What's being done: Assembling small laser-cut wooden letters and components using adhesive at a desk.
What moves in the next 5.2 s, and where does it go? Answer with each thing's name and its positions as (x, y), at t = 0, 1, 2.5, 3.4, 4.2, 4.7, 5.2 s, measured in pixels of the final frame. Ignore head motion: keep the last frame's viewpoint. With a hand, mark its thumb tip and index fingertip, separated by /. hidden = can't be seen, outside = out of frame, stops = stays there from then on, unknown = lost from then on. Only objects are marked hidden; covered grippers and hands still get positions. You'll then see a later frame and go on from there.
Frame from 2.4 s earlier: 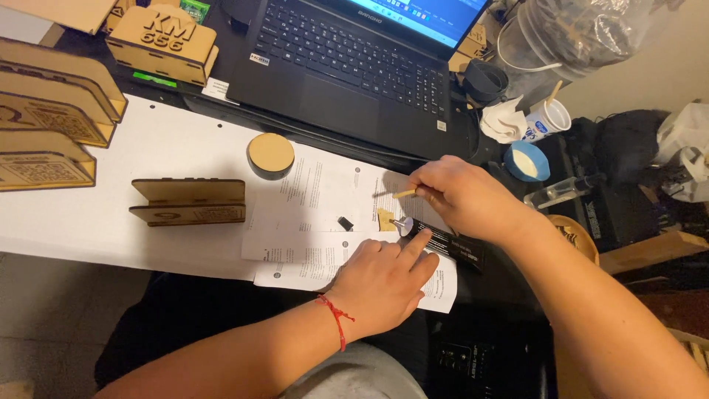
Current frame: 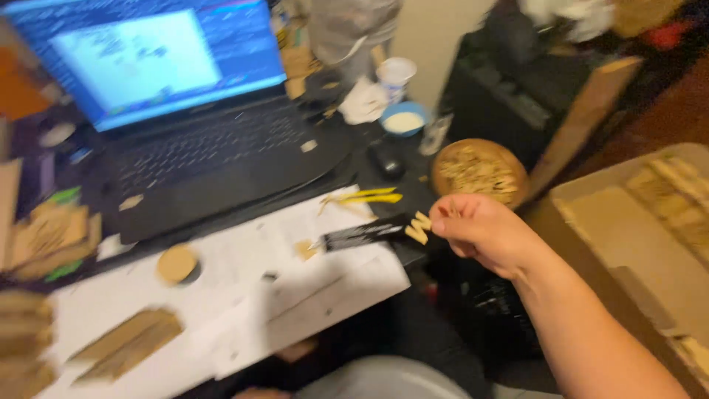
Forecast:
wooden letter M: (419, 227) (350, 267) (317, 320) (261, 330) (226, 369) (229, 364) (235, 364)
thin wooden glue applicator stick: hidden hidden (366, 318) (359, 291) (296, 331) (269, 331) (265, 328)
left hand: (54, 384)/(54, 376) (342, 296)/(314, 281) (289, 346)/(312, 292) (266, 365)/(251, 306) outside/(209, 350) outside/(223, 340) (237, 398)/(225, 337)
right hand: (434, 230)/(440, 231) (377, 268)/(375, 267) (334, 329)/(329, 294) (349, 304)/(339, 290) (312, 337)/(299, 322) (287, 328)/(275, 317) (288, 330)/(275, 320)

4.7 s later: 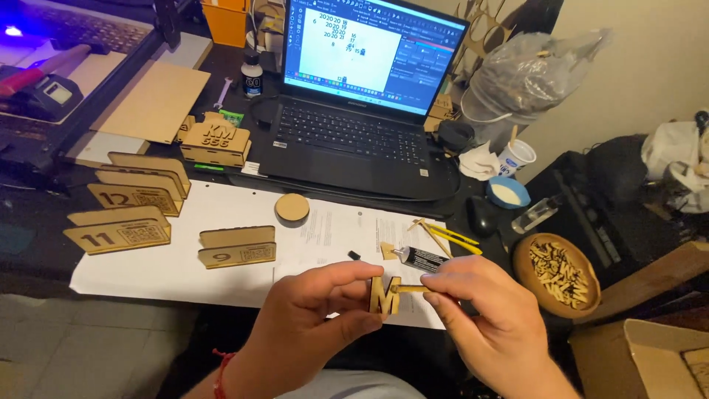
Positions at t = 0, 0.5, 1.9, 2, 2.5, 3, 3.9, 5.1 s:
wooden letter M: (384, 295) (388, 297) (390, 300) (392, 303) (390, 303) (390, 305) (390, 311) (396, 312)
thin wooden glue applicator stick: (414, 289) (417, 285) (427, 294) (421, 299) (421, 300) (418, 321) (417, 314) (424, 321)
left hand: (380, 321)/(384, 276) (383, 322)/(385, 275) (389, 326)/(388, 279) (389, 329)/(389, 282) (389, 332)/(388, 284) (388, 334)/(387, 286) (390, 341)/(383, 296) (396, 345)/(384, 300)
right hand: (430, 295)/(425, 282) (433, 296)/(431, 283) (440, 298)/(448, 299) (434, 304)/(441, 306) (435, 303)/(438, 304) (433, 322)/(437, 324) (433, 320)/(433, 320) (443, 328)/(439, 326)

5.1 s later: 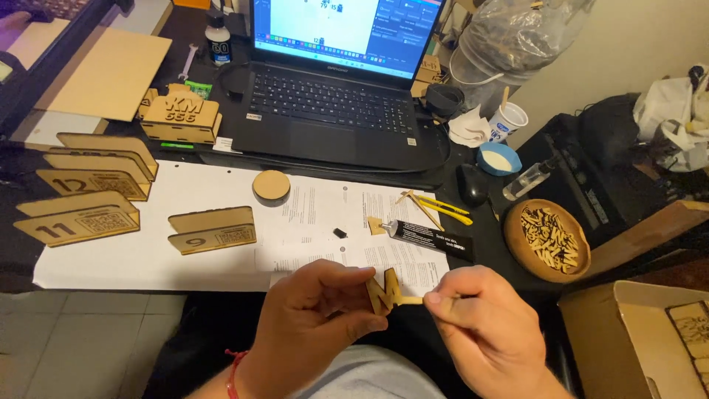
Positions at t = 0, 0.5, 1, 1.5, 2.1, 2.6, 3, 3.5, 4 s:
wooden letter M: (383, 293) (334, 285) (315, 289) (313, 292) (359, 300) (343, 297) (335, 289) (359, 265) (366, 264)
thin wooden glue applicator stick: (413, 300) (466, 218) (400, 207) (396, 206) (386, 215) (380, 217) (390, 192) (385, 258) (380, 260)
left hand: (384, 326)/(370, 281) (330, 306)/(320, 269) (311, 310)/(303, 272) (310, 315)/(303, 278) (353, 321)/(355, 285) (339, 321)/(337, 284) (333, 311)/(330, 275) (358, 284)/(354, 254) (358, 286)/(360, 249)
right hand: (433, 307)/(429, 305) (480, 232)/(475, 224) (411, 215)/(416, 226) (409, 200)/(398, 199) (393, 208)/(384, 211) (387, 213)/(379, 212) (403, 191)/(397, 189) (414, 266)/(402, 250) (407, 273)/(394, 253)

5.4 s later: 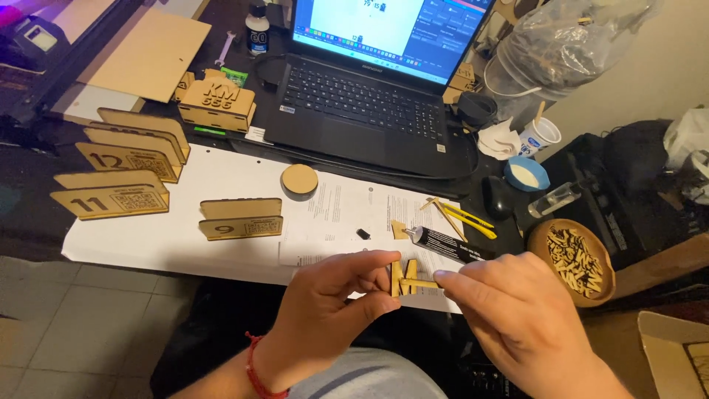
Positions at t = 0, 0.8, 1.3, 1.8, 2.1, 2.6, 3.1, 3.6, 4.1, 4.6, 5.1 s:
wooden letter M: (403, 278) (402, 283) (402, 285) (404, 284) (405, 287) (404, 293) (405, 296) (407, 297) (406, 300) stops
thin wooden glue applicator stick: (424, 284) (424, 292) (418, 286) (419, 299) (418, 303) (428, 301) (438, 282) (425, 290) (429, 284) (424, 297) (424, 293)
left hand: (393, 297)/(399, 262) (394, 307)/(397, 262) (394, 309)/(397, 265) (396, 311)/(397, 267) (397, 311)/(401, 270) (397, 319)/(399, 275) stops
right hand: (461, 299)/(439, 278) (458, 298)/(443, 287) (451, 303)/(435, 286) (448, 307)/(438, 298) (445, 310)/(438, 303) (458, 306)/(448, 299) (469, 292)/(459, 282) (454, 304)/(443, 289) (461, 298)/(449, 284) (463, 309)/(442, 286) (463, 303)/(439, 281)

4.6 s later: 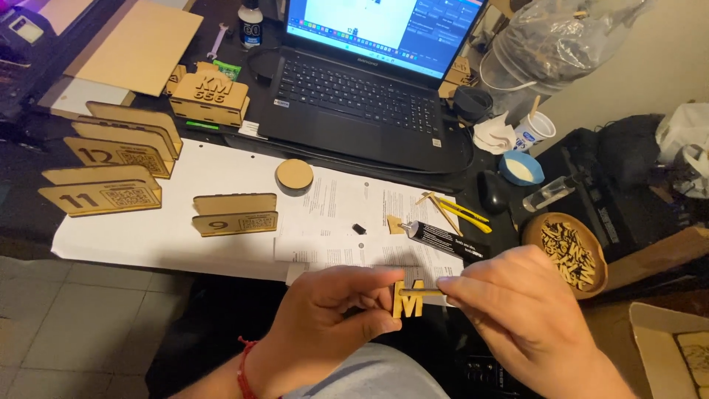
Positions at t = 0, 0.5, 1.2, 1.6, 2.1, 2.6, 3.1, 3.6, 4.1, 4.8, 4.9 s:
wooden letter M: (408, 299) (406, 299) (406, 299) (403, 292) (407, 300) (404, 301) (400, 296) (370, 194) (390, 198) stops
thin wooden glue applicator stick: (425, 293) (425, 289) (423, 293) (413, 312) (415, 318) (420, 285) (438, 287) (510, 307) (499, 316) (674, 277) (648, 278)
left hand: (396, 319)/(403, 276) (396, 319)/(401, 274) (395, 320)/(400, 275) (395, 318)/(397, 273) (395, 324)/(400, 281) (393, 322)/(398, 278) (391, 321)/(394, 274) (370, 212)/(370, 186) (381, 199)/(386, 191) (390, 221)/(381, 226) (336, 247)/(337, 242)
right hand: (464, 305)/(444, 282) (465, 299)/(440, 277) (460, 308)/(438, 286) (456, 330)/(428, 304) (460, 334)/(431, 307) (461, 297)/(439, 277) (471, 302)/(455, 284) (520, 318)/(513, 308) (512, 328)/(502, 314) (676, 295)/(664, 290) (650, 282)/(639, 274)

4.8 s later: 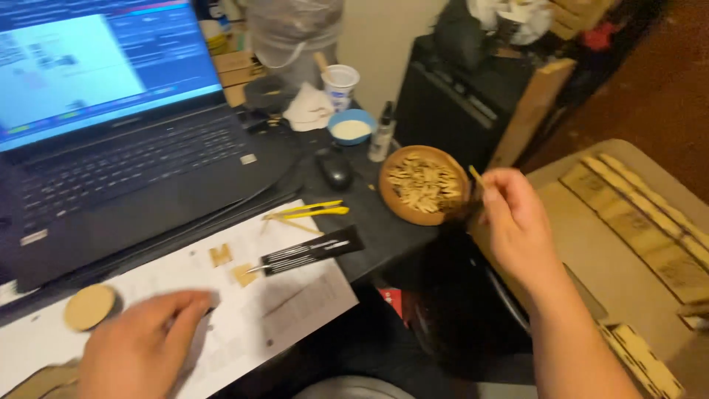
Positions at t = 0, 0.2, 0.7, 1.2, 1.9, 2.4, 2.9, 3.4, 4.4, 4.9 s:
thin wooden glue applicator stick: (477, 177) (472, 181) (435, 185) (420, 198) (357, 264) (295, 328) (271, 387) (243, 252) (249, 262) (244, 267)
wooden letter K: hidden hidden hidden (399, 221) (267, 373) (269, 373) outside (252, 370) (263, 321) (262, 322)
left hand: (205, 300)/(213, 302) (201, 339)/(212, 324) (173, 369)/(187, 350) unknown
right hand: (486, 193)/(478, 193) (474, 185)/(465, 182) (440, 192)/(428, 183) (406, 209)/(407, 228) (305, 360)/(305, 323) (281, 384)/(294, 367) outside (252, 239)/(248, 246) (256, 253)/(250, 259) (250, 250)/(241, 265)

